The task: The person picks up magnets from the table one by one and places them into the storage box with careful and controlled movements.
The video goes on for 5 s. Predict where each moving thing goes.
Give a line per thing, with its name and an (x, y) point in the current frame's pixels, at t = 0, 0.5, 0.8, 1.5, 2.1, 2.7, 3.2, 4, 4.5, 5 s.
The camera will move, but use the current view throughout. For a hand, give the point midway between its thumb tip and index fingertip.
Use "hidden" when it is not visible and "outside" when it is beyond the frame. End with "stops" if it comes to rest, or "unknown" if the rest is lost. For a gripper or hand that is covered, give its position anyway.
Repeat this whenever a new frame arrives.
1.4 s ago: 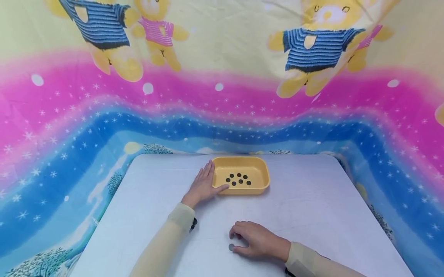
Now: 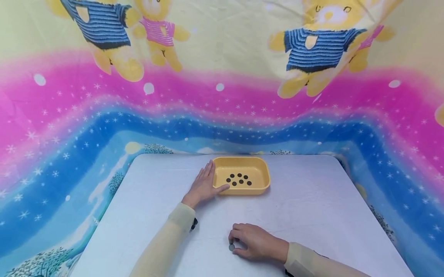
small round dark magnet: (232, 248) (232, 247) (232, 248) (232, 248) (238, 211) (245, 179) (245, 170) stops
right hand: (233, 250) (234, 251) (234, 251) (235, 249) (241, 213) (248, 181) (247, 171) stops

